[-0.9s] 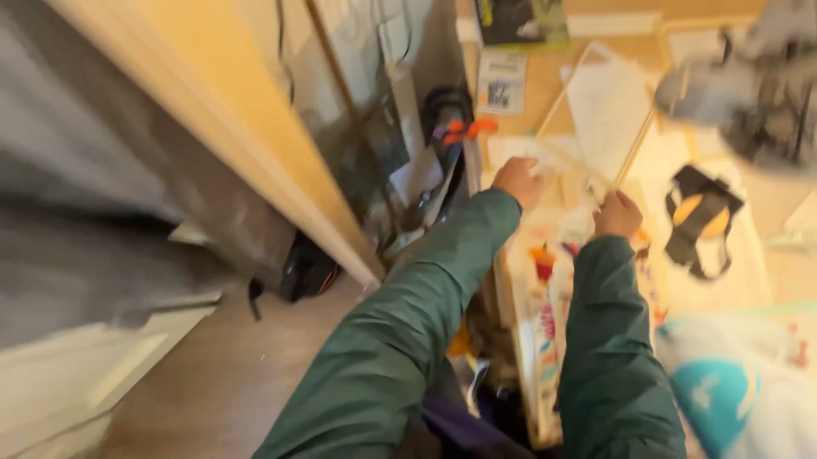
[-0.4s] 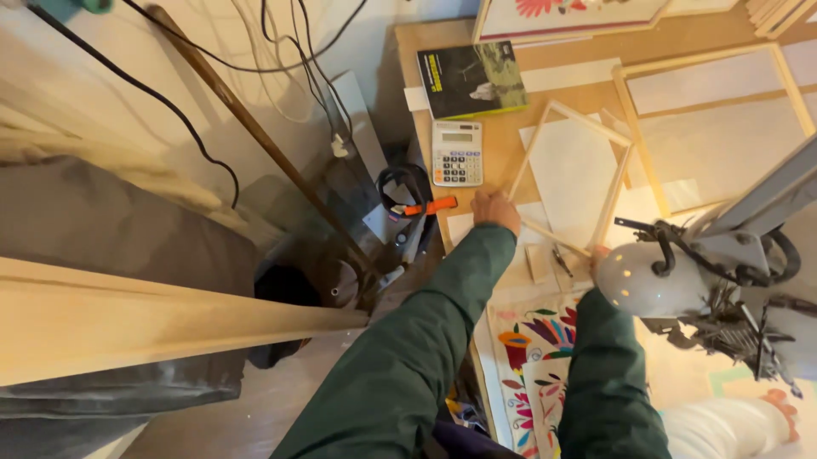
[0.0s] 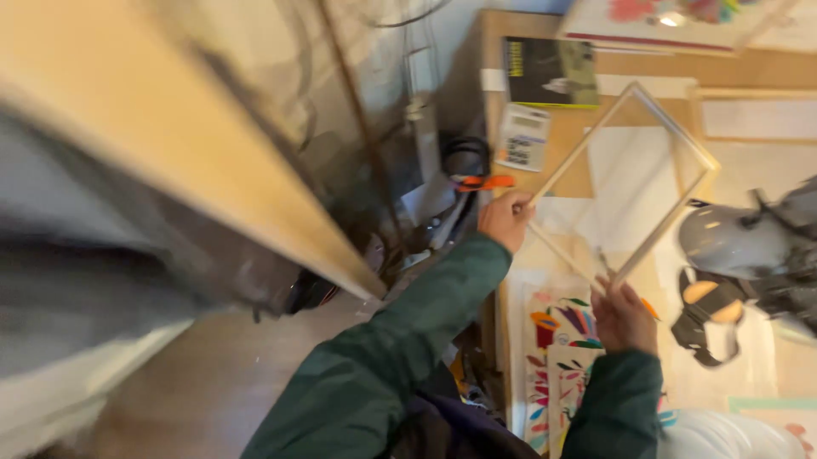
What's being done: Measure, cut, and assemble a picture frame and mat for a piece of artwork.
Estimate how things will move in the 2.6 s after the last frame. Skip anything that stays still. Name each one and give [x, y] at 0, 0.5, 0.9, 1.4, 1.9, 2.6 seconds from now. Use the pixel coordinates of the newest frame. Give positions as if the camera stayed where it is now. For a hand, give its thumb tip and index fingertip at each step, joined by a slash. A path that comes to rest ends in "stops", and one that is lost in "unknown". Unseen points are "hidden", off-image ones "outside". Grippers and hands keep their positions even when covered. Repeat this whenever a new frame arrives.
light wooden picture frame with glass: [622, 185] [488, 405] [48, 385] outside outside outside
left hand: [532, 208]/[529, 200] outside outside outside outside outside
right hand: [619, 284]/[614, 274] outside outside/[223, 445] outside outside outside

